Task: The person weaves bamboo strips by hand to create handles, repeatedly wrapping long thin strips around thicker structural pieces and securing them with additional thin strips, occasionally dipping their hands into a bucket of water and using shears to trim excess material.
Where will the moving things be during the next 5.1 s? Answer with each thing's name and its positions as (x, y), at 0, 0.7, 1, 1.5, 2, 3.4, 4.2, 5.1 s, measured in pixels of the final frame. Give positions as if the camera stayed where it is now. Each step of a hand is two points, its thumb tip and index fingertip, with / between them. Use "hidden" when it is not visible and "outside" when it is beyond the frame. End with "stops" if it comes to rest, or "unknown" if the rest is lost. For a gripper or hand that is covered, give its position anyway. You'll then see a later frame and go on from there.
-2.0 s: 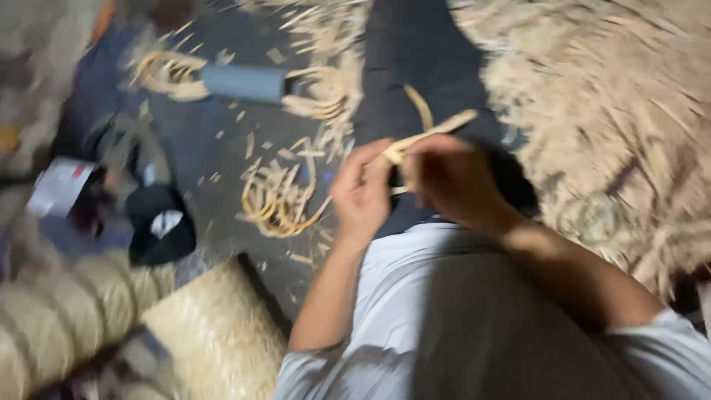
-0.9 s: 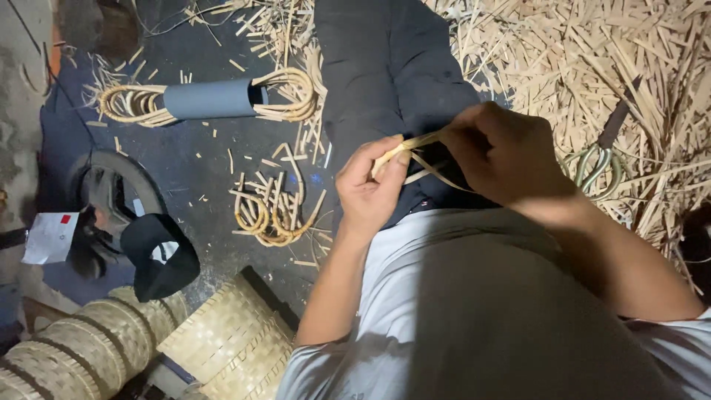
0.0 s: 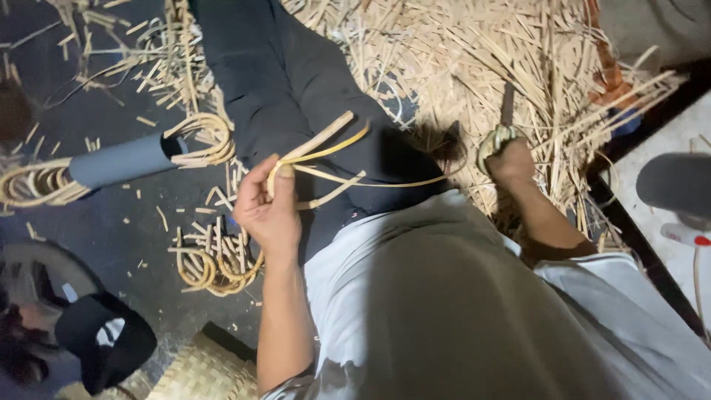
U-shaped bamboo handle: (278, 169) (220, 169) (217, 174) (220, 173) (233, 185) (267, 186) (296, 208) (284, 215)
thin bamboo wrapping strip: (361, 183) (312, 165) (254, 156) (256, 153) (253, 174) (342, 188) (316, 204) (308, 208)
metal shears with loop handles: (504, 131) (409, 176) (335, 188) (347, 183) (345, 180) (456, 67) (437, 78) (437, 78)
left hand: (287, 169)/(275, 159) (236, 167)/(216, 150) (234, 170)/(211, 148) (237, 168)/(212, 146) (251, 175)/(224, 161) (283, 181)/(267, 164) (306, 208)/(298, 194) (297, 213)/(275, 199)
right hand: (492, 158)/(519, 146) (439, 187)/(439, 143) (379, 176)/(385, 141) (387, 168)/(397, 137) (388, 162)/(393, 140) (456, 89)/(487, 88) (328, 207)/(335, 213) (317, 203)/(317, 208)

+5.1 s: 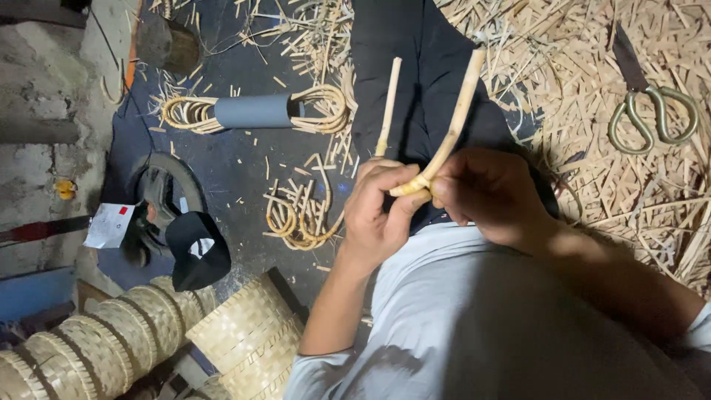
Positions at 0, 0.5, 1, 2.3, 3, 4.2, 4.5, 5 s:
U-shaped bamboo handle: (411, 186) (406, 179) (398, 172) (400, 166) (382, 170) (377, 175) (365, 164) (373, 159)
thin bamboo wrapping strip: (430, 187) (422, 177) (414, 173) (418, 177) (404, 172) (397, 183) (387, 172) (392, 174)
left hand: (423, 187)/(410, 168) (413, 185)/(409, 165) (383, 169)/(396, 160) (394, 168)/(401, 158) (372, 168)/(383, 158) (374, 178)/(371, 167) (365, 166)/(364, 150) (366, 158)/(374, 148)
right hand: (442, 185)/(438, 190) (432, 180)/(430, 184) (426, 174)/(424, 171) (431, 184)/(435, 178) (419, 187)/(415, 178) (413, 198)/(419, 192) (401, 191)/(389, 175) (409, 187)/(410, 184)

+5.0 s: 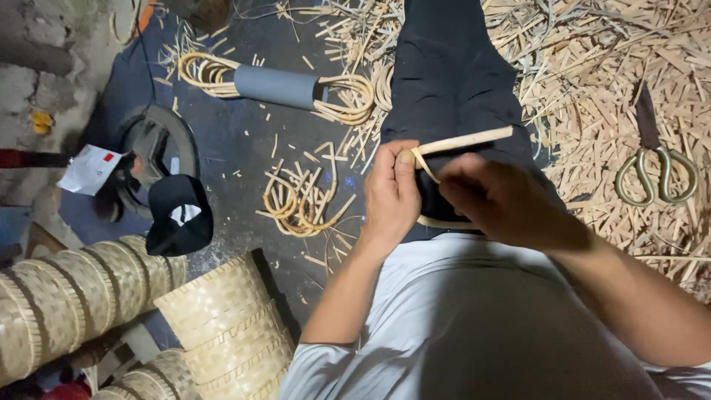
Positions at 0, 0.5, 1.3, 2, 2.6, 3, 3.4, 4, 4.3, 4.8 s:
U-shaped bamboo handle: (411, 156) (420, 166) (414, 157) (408, 157) (418, 170) (434, 183) (433, 161) (421, 170) (431, 182) (422, 171)
thin bamboo wrapping strip: (430, 172) (453, 170) (432, 171) (425, 175) (441, 174) (439, 157) (441, 178) (438, 179) (449, 170) (435, 182)
left hand: (405, 152)/(413, 145) (420, 163)/(429, 163) (409, 156)/(413, 145) (402, 160)/(407, 145) (412, 164)/(425, 158) (431, 179)/(433, 175) (428, 169)/(427, 158) (418, 167)/(427, 157) (430, 178)/(439, 173) (411, 171)/(416, 161)
right hand: (447, 188)/(445, 186) (461, 175)/(464, 186) (449, 188)/(437, 177) (439, 188)/(438, 193) (454, 184)/(458, 192) (458, 164)/(460, 144) (453, 197)/(452, 197) (450, 195)/(454, 202) (458, 166)/(454, 166) (448, 190)/(446, 189)

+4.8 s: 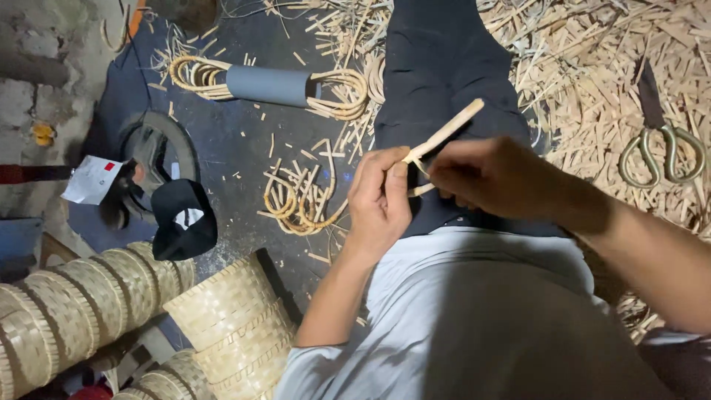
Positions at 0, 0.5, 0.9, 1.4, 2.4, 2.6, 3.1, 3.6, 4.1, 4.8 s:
U-shaped bamboo handle: (409, 160) (406, 165) (405, 170) (399, 169) (309, 135) (408, 158) (481, 188) (479, 189) (488, 191) (469, 190)
thin bamboo wrapping strip: (423, 170) (426, 168) (429, 147) (423, 169) (411, 169) (535, 166) (464, 118) (497, 126) (475, 154) (464, 158)
left hand: (398, 161)/(402, 150) (401, 163)/(410, 153) (414, 173)/(411, 163) (404, 169)/(393, 159) (307, 134)/(306, 123) (405, 151)/(411, 146) (482, 187)/(484, 184) (479, 185)/(490, 179) (483, 185)/(492, 184) (467, 187)/(474, 187)
right hand: (436, 178)/(436, 177) (440, 180)/(442, 186) (433, 159)/(436, 153) (433, 178)/(427, 162) (522, 218)/(506, 218) (553, 194)/(536, 179) (475, 162)/(476, 161) (496, 144)/(498, 142) (492, 200)/(498, 184) (468, 205)/(471, 156)

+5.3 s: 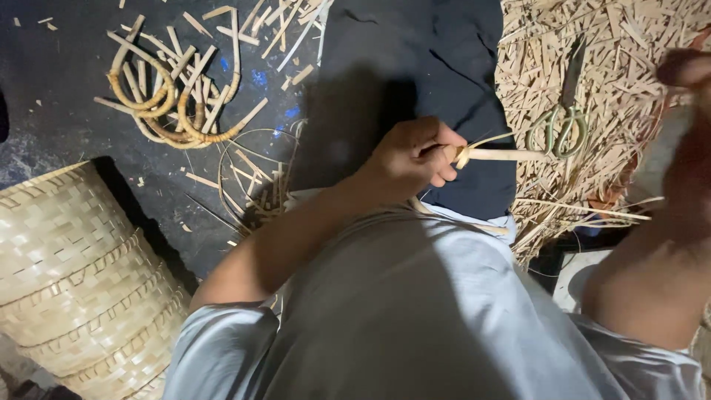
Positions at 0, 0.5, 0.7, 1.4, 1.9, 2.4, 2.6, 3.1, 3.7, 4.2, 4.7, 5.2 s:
thin bamboo wrapping strip: (489, 140) (450, 174) (459, 179) (472, 161) (555, 106) (503, 136) (515, 107) (506, 114) (497, 114) (493, 111) (491, 107) (481, 112)
right hand: (605, 104)/(618, 82) (468, 161)/(472, 140) (472, 155)/(475, 136) (482, 156)/(481, 143) (581, 105)/(599, 97) (606, 169)/(612, 145) (578, 178)/(573, 151) (542, 152)/(532, 145) (513, 162)/(508, 159) (508, 160)/(501, 150) (511, 162)/(504, 150) (503, 156)/(492, 136)

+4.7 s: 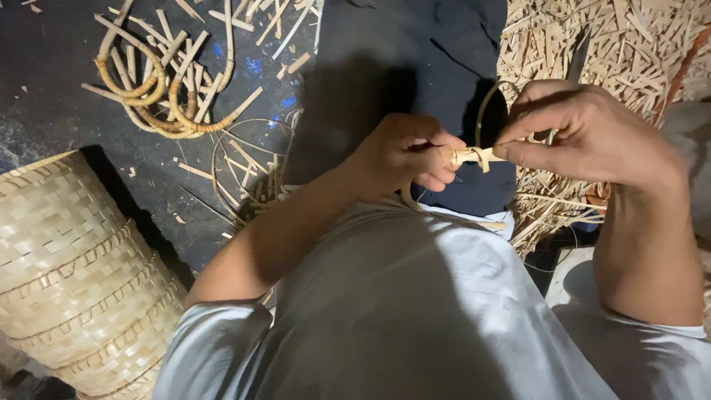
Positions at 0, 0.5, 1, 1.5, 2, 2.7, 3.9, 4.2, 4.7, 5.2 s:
U-shaped bamboo handle: (452, 158) (449, 155) (457, 138) (475, 59) (478, 17) (515, 89) (496, 57) (507, 66) (553, 93) (510, 84)
thin bamboo wrapping strip: (489, 98) (478, 103) (491, 110) (482, 68) (445, 117) (525, 80) (516, 70) (557, 64) (544, 91) (531, 89)
left hand: (446, 157)/(462, 152) (448, 158)/(461, 153) (452, 132)/(459, 128) (466, 70)/(479, 45) (475, 18)/outside (496, 98)/(534, 69) (490, 63)/(513, 31) (502, 71)/(528, 35) (509, 109)/(578, 79) (501, 84)/(529, 62)
right hand: (510, 155)/(503, 143) (501, 149)/(490, 128) (531, 129)/(532, 113) (467, 103)/(461, 105) (429, 207)/(428, 197) (526, 95)/(525, 110) (530, 88)/(543, 61) (551, 103)/(555, 80) (541, 107)/(537, 115) (544, 103)/(539, 104)

